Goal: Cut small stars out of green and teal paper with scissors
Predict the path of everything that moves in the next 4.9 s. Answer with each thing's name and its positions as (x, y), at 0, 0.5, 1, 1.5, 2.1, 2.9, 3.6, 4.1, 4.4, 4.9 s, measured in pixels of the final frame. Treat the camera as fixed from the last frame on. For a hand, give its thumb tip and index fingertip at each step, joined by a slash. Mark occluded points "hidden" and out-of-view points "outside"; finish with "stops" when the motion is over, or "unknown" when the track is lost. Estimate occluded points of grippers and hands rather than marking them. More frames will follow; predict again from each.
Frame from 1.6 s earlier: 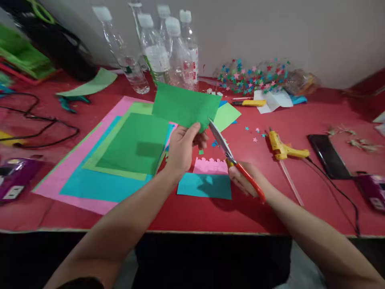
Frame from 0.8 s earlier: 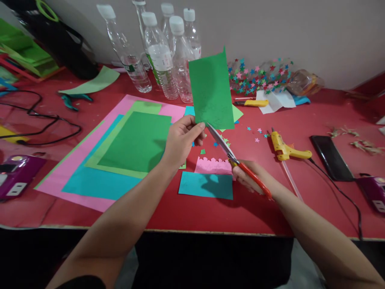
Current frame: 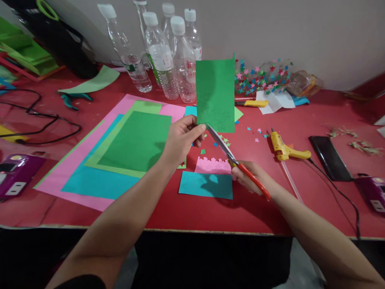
small dark green paper sheet: (215, 96) (215, 96) (212, 97) (197, 93) (206, 96) (195, 98) (196, 101) (198, 98) (210, 90) (225, 98)
left hand: (205, 127)/(202, 132) (206, 127)/(201, 132) (203, 125)/(198, 132) (205, 125)/(203, 129) (202, 129)/(197, 134) (208, 125)/(205, 133) (211, 126)/(209, 137) (209, 126)/(205, 134) (203, 122)/(199, 127) (206, 124)/(201, 131)

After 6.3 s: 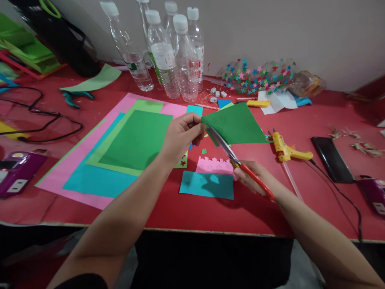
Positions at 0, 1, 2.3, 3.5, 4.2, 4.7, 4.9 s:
small dark green paper sheet: (236, 125) (238, 127) (239, 108) (230, 99) (230, 101) (237, 108) (236, 108)
left hand: (209, 125)/(203, 131) (206, 127)/(203, 131) (209, 127)/(204, 130) (211, 129)/(206, 129) (210, 129)/(207, 130) (215, 132)/(209, 134) (216, 132)/(209, 133)

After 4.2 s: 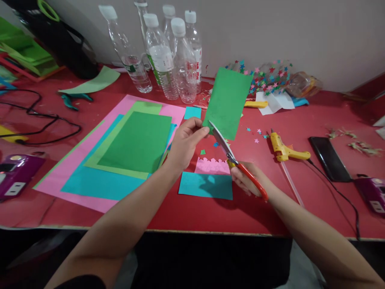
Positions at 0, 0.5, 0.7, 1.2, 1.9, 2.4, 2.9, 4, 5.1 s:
red and yellow handled scissors: (233, 160) (233, 160) (233, 160) (251, 152) (239, 153) (234, 159) (248, 148) (236, 160) (235, 160)
small dark green paper sheet: (227, 103) (234, 109) (233, 110) (221, 125) (232, 175) (233, 191) stops
tiny green paper star cutout: hidden hidden hidden hidden hidden hidden (232, 160) (210, 128) (211, 128)
left hand: (209, 130)/(206, 131) (213, 133)/(207, 135) (214, 133)/(207, 134) (205, 134)/(200, 134) (220, 169)/(219, 171) (224, 172)/(222, 174) (231, 164)/(227, 165) (207, 131)/(207, 135) (209, 131)/(210, 134)
right hand: (226, 169)/(238, 178) (227, 167)/(237, 178) (225, 168)/(236, 178) (250, 158)/(245, 173) (229, 164)/(235, 167) (230, 169)/(235, 171) (237, 161)/(239, 163) (232, 177)/(238, 177) (230, 170)/(237, 177)

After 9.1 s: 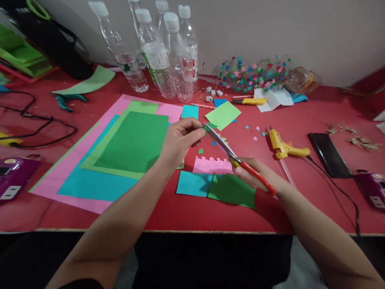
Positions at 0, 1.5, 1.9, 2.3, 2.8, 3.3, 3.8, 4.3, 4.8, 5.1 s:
red and yellow handled scissors: (234, 158) (230, 161) (230, 161) (231, 160) (229, 161) (245, 144) (242, 146) (245, 145) (233, 153) (233, 154)
left hand: (205, 132)/(202, 134) (208, 130)/(205, 134) (207, 130)/(204, 133) (206, 131)/(203, 135) (202, 133)/(199, 137) (211, 134)/(208, 139) (212, 147)/(210, 145) (219, 187)/(219, 173) unknown
right hand: (232, 171)/(242, 176) (225, 170)/(233, 179) (225, 169)/(233, 178) (226, 170)/(236, 179) (224, 173)/(236, 180) (237, 151)/(246, 166) (232, 152)/(243, 164) (235, 148)/(246, 161) (229, 163)/(240, 165) (232, 169)/(237, 166)

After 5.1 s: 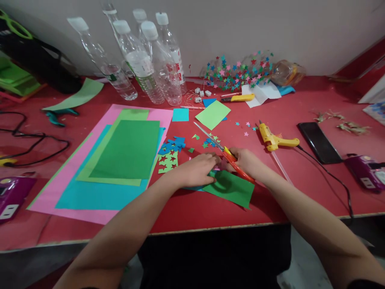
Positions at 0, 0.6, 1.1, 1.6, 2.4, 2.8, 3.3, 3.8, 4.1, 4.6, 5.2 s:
red and yellow handled scissors: (224, 151) (227, 143) (241, 127) (246, 128) (228, 149) (229, 148) (227, 153) (227, 153) (228, 150) (227, 152) (226, 153)
small dark green paper sheet: (229, 187) (228, 183) (222, 163) (213, 158) (184, 135) (180, 132) (186, 138) (188, 135) (190, 127) (187, 128) (185, 127)
left hand: (214, 178)/(219, 167) (218, 171)/(217, 168) (212, 152)/(211, 144) (219, 154)/(219, 147) (192, 129)/(190, 122) (189, 127)/(185, 120) (195, 131)/(192, 127) (196, 132)/(194, 125) (199, 131)/(198, 125) (197, 129)/(195, 125) (193, 131)/(191, 124)
right hand: (225, 166)/(230, 163) (223, 168)/(225, 156) (226, 153)/(233, 147) (225, 152)/(235, 147) (219, 165)/(230, 161) (220, 162)/(233, 162) (220, 167)/(233, 166) (220, 163)/(235, 167) (220, 161)/(234, 166) (220, 162)/(232, 168) (220, 165)/(234, 168)

